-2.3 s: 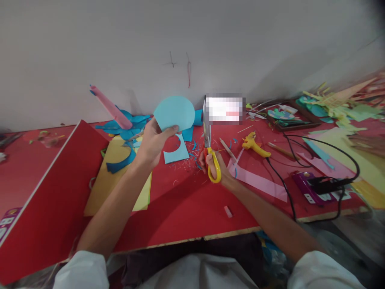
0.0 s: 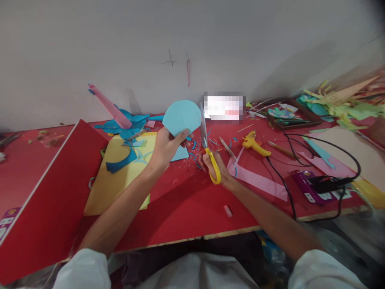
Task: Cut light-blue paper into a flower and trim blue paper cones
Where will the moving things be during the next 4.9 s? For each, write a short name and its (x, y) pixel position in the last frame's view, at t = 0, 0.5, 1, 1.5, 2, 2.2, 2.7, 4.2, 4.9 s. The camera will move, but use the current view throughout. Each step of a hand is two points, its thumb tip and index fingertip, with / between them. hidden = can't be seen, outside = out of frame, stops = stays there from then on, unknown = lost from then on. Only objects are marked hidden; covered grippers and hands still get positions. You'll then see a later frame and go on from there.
rounded light-blue paper piece: (182, 117) (180, 116) (180, 115) (180, 114) (182, 116) (180, 113) (182, 116) (170, 111) (179, 119)
left hand: (192, 128)/(188, 133) (190, 127)/(186, 136) (183, 128)/(180, 135) (182, 128)/(177, 132) (183, 129)/(176, 131) (181, 127)/(175, 128) (185, 129)/(177, 129) (182, 127)/(176, 129) (192, 132)/(184, 130)

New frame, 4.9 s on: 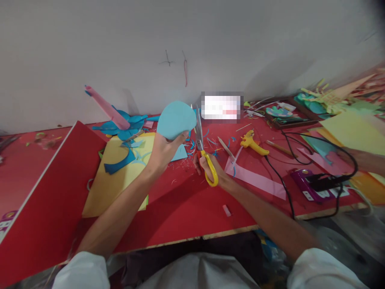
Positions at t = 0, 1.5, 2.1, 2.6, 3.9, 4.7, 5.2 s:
left hand: (189, 132)/(181, 130) (188, 131)/(186, 140) (188, 131)/(185, 138) (185, 130)/(180, 141) (185, 132)/(174, 142) (192, 135)/(186, 147) (189, 133)/(184, 145)

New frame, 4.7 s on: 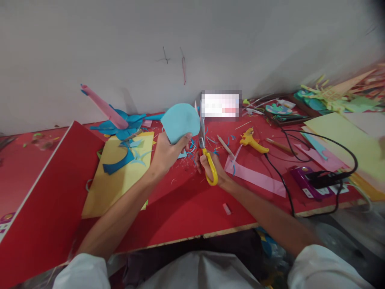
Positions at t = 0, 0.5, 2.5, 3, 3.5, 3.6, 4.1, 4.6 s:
rounded light-blue paper piece: (181, 121) (179, 120) (197, 138) (195, 141) (195, 141) (194, 144) (193, 149) (193, 149)
yellow-handled scissors: (205, 148) (204, 147) (222, 139) (220, 138) stops
left hand: (191, 134)/(185, 147) (188, 132)/(183, 144) (200, 147)/(192, 152) (183, 133)/(181, 138) (183, 135)/(180, 137) (183, 137)/(181, 138) (188, 136)/(184, 142) (189, 140)/(174, 148)
right hand: (200, 155)/(196, 162) (201, 155)/(198, 162) (199, 148)/(206, 152) (199, 149)/(210, 149) stops

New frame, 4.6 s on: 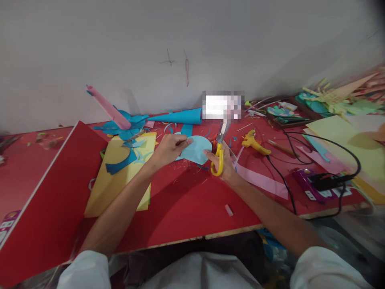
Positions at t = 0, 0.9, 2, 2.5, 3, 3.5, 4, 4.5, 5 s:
rounded light-blue paper piece: (196, 149) (199, 147) (201, 136) (201, 136) (199, 135) (195, 137) (182, 139) (181, 138) (183, 94)
yellow-handled scissors: (221, 140) (225, 139) (226, 141) (225, 141) (225, 140) (224, 139) (214, 142) (213, 142) (211, 147)
left hand: (192, 140)/(177, 149) (192, 146)/(180, 152) (206, 150)/(195, 150) (207, 152)/(202, 147) (203, 149)/(193, 151) (200, 152)/(192, 153) (189, 149)/(183, 157) (189, 147)/(180, 156) (199, 111)/(181, 119)
right hand: (200, 149)/(212, 150) (203, 146)/(213, 148) (202, 147)/(210, 148) (202, 148)/(212, 150) (204, 147)/(209, 148) (203, 147)/(211, 146) (204, 147)/(204, 158) (208, 147)/(200, 157) (205, 151)/(199, 161)

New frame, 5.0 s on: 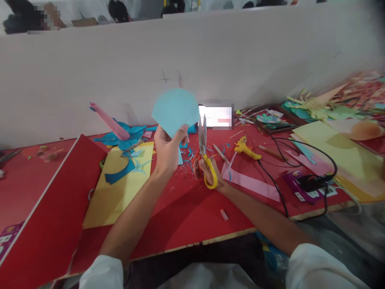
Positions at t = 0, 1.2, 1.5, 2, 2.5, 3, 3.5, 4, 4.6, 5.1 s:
rounded light-blue paper piece: (176, 111) (177, 129) (177, 129) (174, 127) (172, 125) (176, 128) (179, 132) (178, 130) (176, 128) (174, 126)
left hand: (190, 124)/(175, 131) (190, 136)/(181, 146) (190, 137)/(181, 147) (187, 136)/(178, 147) (185, 134)/(177, 148) (189, 136)/(182, 149) (194, 138)/(189, 151) (191, 136)/(185, 149) (189, 135)/(183, 146) (186, 133)/(177, 148)
right hand: (199, 158)/(195, 168) (193, 165)/(195, 172) (194, 164)/(195, 170) (192, 165)/(198, 169) (199, 165)/(191, 169) (197, 166)/(193, 170) (198, 166)/(194, 170) (197, 166)/(195, 172) (195, 165)/(197, 171) (199, 164)/(195, 169)

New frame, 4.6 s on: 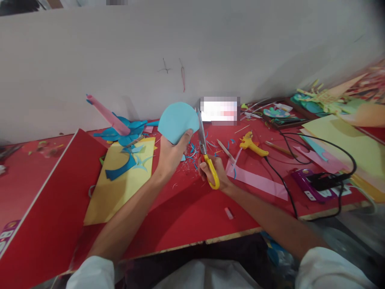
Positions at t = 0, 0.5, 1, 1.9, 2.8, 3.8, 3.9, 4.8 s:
left hand: (192, 129)/(185, 141) (189, 127)/(179, 143) (194, 133)/(183, 143) (189, 130)/(174, 141) (189, 128)/(174, 141) (184, 127)/(171, 137) (184, 126)/(169, 137) (182, 125)/(167, 135)
right hand: (198, 162)/(200, 168) (203, 161)/(198, 166) (204, 158)/(198, 164) (202, 158)/(201, 165) (200, 156)/(203, 164) (199, 156)/(203, 163) (200, 156)/(203, 164) (204, 156)/(201, 163)

